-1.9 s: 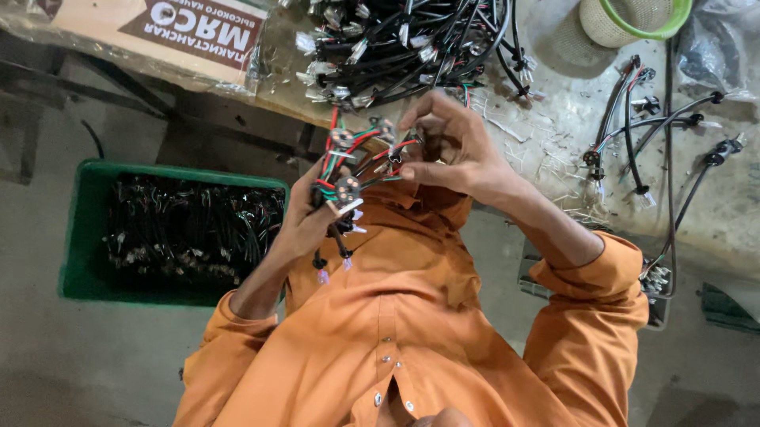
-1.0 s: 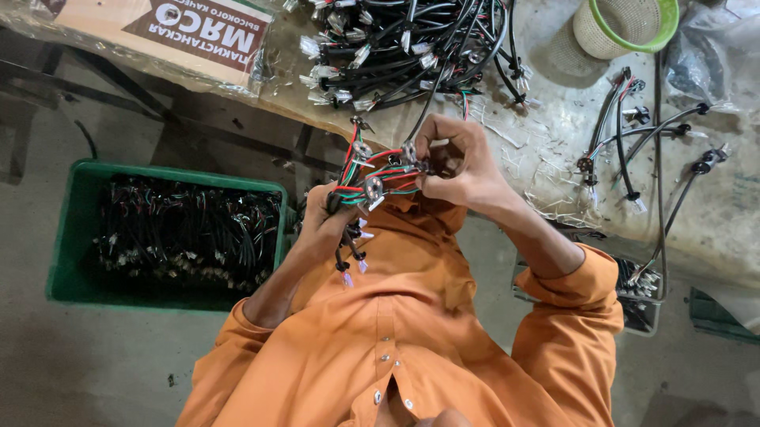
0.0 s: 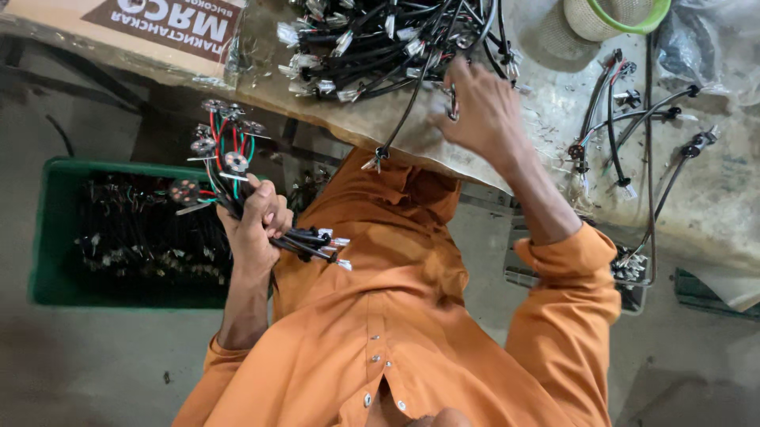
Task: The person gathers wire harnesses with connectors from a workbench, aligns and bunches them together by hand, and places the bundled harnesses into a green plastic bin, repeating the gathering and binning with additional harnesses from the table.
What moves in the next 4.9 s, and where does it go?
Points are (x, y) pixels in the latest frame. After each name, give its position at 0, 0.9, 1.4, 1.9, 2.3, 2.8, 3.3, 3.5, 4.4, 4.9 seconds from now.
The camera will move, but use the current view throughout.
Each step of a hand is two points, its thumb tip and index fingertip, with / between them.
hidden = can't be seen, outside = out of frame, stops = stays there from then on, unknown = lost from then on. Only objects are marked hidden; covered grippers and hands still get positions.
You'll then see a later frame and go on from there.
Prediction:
bundle of black wire harnesses: (247, 204) (262, 200) (376, 158) (344, 97) (387, 171) (354, 173) (354, 186) (351, 188) (344, 202) (333, 196)
black wire harness with connectors: (410, 85) (410, 90) (413, 39) (595, 21) (433, 164) (393, 162) hidden hidden hidden hidden
left hand: (266, 187)/(259, 195) (285, 188)/(279, 197) (389, 144)/(403, 139) (364, 74)/(375, 93) (400, 180)/(410, 162) (365, 170)/(373, 169) (368, 200)/(369, 193) (362, 196)/(361, 198) (348, 205)/(357, 202) (342, 198)/(348, 199)
right hand: (446, 111)/(457, 87) (453, 96)/(452, 90) (461, 14)/(459, 17) outside (463, 141)/(455, 124) (462, 145)/(433, 158) (444, 152)/(443, 156) (450, 136)/(438, 153) (429, 213)/(416, 177) (407, 208)/(414, 196)

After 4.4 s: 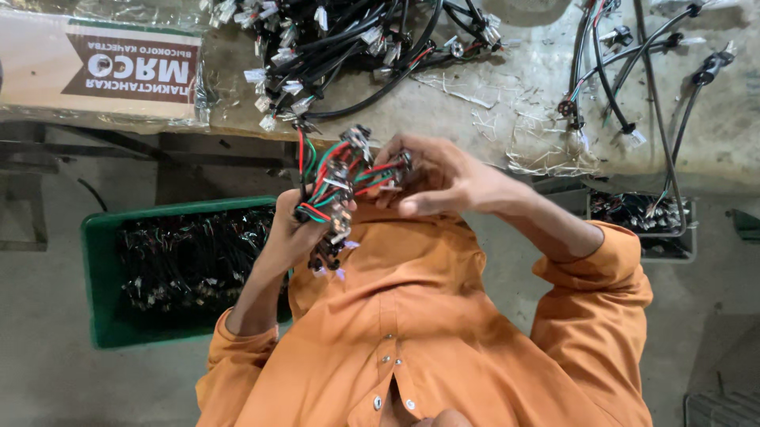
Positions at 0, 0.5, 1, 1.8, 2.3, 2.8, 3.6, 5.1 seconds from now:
bundle of black wire harnesses: (327, 208) (319, 203) (323, 220) (287, 212) (347, 203) (321, 200) (310, 207) (259, 161)
black wire harness with connectors: hidden hidden hidden (353, 105) (353, 105) (353, 105) (353, 105) (374, 146)
left hand: (336, 209)/(346, 204) (331, 203)/(339, 202) (332, 228)/(331, 213) (306, 219)/(303, 223) (378, 219)/(372, 209) (346, 204)/(337, 211) (330, 214)/(330, 213) (248, 147)/(267, 152)
right hand: (405, 203)/(387, 169) (391, 200)/(396, 187) (387, 210)/(404, 193) (427, 182)/(431, 169) (413, 203)/(418, 191) (404, 205)/(388, 183) (395, 202)/(360, 183) (453, 162)/(445, 140)

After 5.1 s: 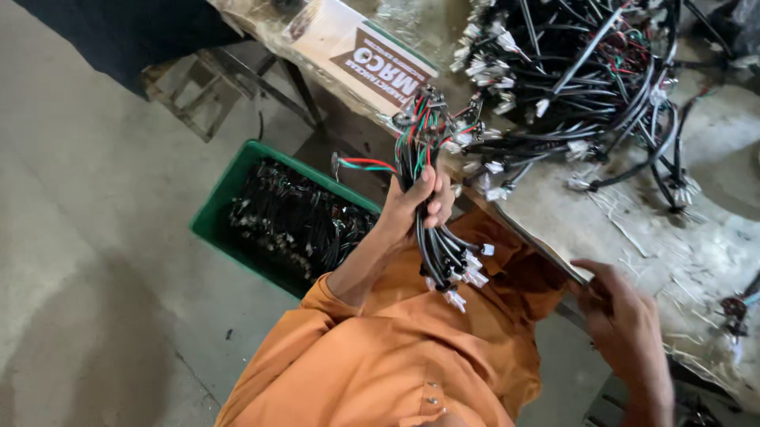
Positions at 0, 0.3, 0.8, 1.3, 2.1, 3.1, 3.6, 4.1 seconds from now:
bundle of black wire harnesses: (425, 190) (449, 212) (486, 229) (464, 238) (467, 238) (402, 213) stops
black wire harness with connectors: (528, 237) (505, 251) (494, 278) (511, 258) (520, 260) hidden hidden hidden
black wire harness with connectors: (659, 154) (659, 154) (659, 154) (659, 154) (659, 154) (659, 154) (662, 139) hidden
left hand: (427, 176)/(434, 186) (479, 226)/(476, 224) (510, 258)/(521, 235) (494, 246)/(486, 255) (496, 262)/(490, 253) (428, 232)/(422, 227) (432, 214)/(427, 217) (435, 212)/(431, 217)
right hand: (577, 294)/(583, 270) (540, 331)/(546, 317) (563, 337)/(565, 315) (550, 258)/(546, 244) (526, 231)/(536, 224) (673, 161)/(674, 154) (640, 205)/(623, 181) (690, 218)/(686, 200)

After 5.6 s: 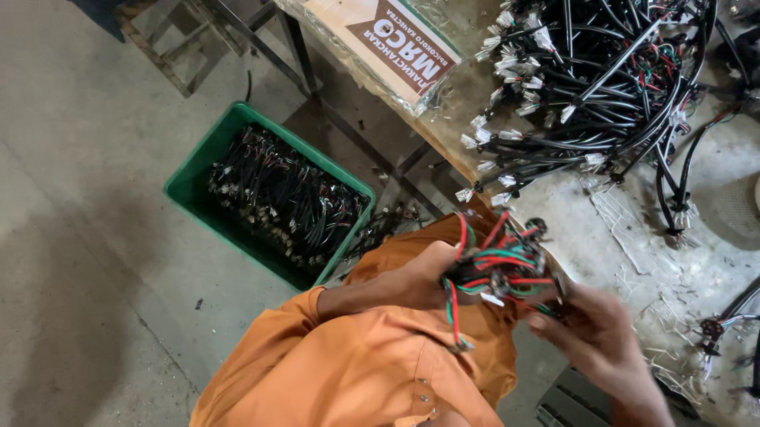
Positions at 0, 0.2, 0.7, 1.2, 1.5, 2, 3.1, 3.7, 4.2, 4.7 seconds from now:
bundle of black wire harnesses: (481, 270) (473, 264) (486, 273) (429, 216) (448, 232) (450, 228) (464, 248) (413, 209) (403, 209) (468, 236)
black wire harness with connectors: hidden hidden hidden hidden hidden hidden hidden hidden (748, 209) (508, 265)
left hand: (484, 299)/(495, 276) (482, 300)/(493, 276) (476, 297)/(490, 279) (457, 241)/(456, 221) (470, 251)/(477, 242) (468, 232)/(464, 234) (452, 268)/(449, 246) (432, 215)/(427, 217) (422, 212)/(414, 211) (492, 245)/(491, 242)
right hand: (536, 325)/(535, 311) (543, 328)/(549, 321) (564, 310)/(561, 276) (744, 228)/(748, 217) (649, 314)/(660, 312) (538, 274)/(553, 263) (562, 294)/(578, 279) (696, 245)/(706, 250) outside (452, 316)/(449, 309)

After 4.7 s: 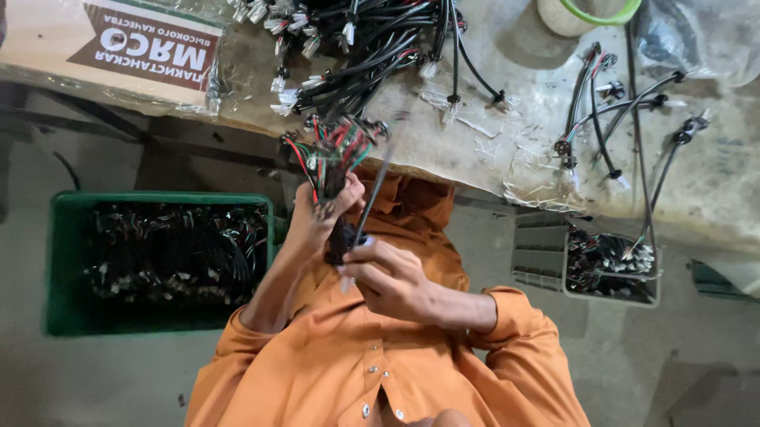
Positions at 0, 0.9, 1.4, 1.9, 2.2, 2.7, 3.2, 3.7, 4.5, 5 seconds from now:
bundle of black wire harnesses: (332, 190) (348, 180) (321, 179) (308, 197) (339, 221) (345, 213) (335, 211) (275, 190) (380, 133) (409, 112)
black wire harness with connectors: (373, 196) (349, 244) (368, 256) (368, 250) (379, 238) hidden hidden hidden hidden hidden
black wire harness with connectors: (455, 59) (455, 59) (455, 59) (455, 59) (455, 59) (455, 59) (455, 59) (455, 59) (455, 59) (573, 55)
left hand: (357, 185)/(356, 182) (378, 185)/(372, 181) (350, 187)/(337, 190) (334, 222)/(331, 206) (349, 259)/(358, 229) (354, 240)/(348, 218) (338, 227)/(325, 204) (298, 187)/(299, 183) (411, 116)/(405, 110) (437, 93)/(439, 86)
right hand: (356, 270)/(345, 268) (351, 260)/(332, 252) (421, 235)/(406, 223) (410, 243)/(412, 232) (399, 244)/(392, 227) (392, 231)/(389, 218) (416, 223)/(420, 204) (490, 115)/(494, 112) (465, 135)/(488, 107) (548, 68)/(547, 63)

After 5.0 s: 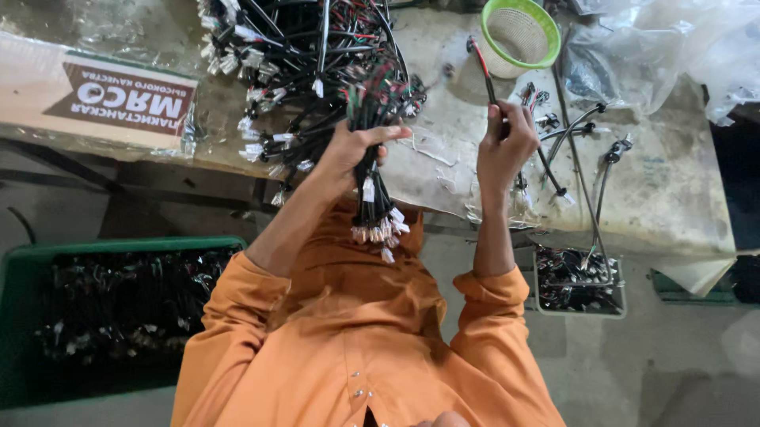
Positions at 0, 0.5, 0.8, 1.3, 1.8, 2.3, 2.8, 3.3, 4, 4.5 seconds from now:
bundle of black wire harnesses: (372, 148) (323, 210) (312, 221) (322, 228) (299, 209) (314, 214) (322, 223) (306, 240) (296, 227) (271, 238)
black wire harness with connectors: (492, 95) (386, 177) (365, 212) (361, 224) hidden hidden hidden hidden hidden hidden
black wire harness with connectors: (450, 159) (450, 159) (450, 159) (450, 159) (450, 159) (481, 176) (406, 220) (361, 230) hidden hidden
left hand: (395, 131)/(396, 126) (345, 215)/(352, 201) (338, 225)/(342, 214) (339, 243)/(323, 220) (312, 200)/(315, 205) (336, 210)/(346, 202) (353, 243)/(347, 233) (321, 264)/(315, 263) (319, 224)/(313, 228) (290, 227)/(288, 227)
right hand: (487, 107)/(485, 103) (458, 124)/(450, 108) (393, 190)/(386, 176) (401, 227)/(401, 213) (466, 145)/(475, 146) (445, 142)/(469, 83) (409, 222)/(414, 212) (401, 222)/(393, 208) (400, 106)/(393, 82) (401, 65)/(406, 43)

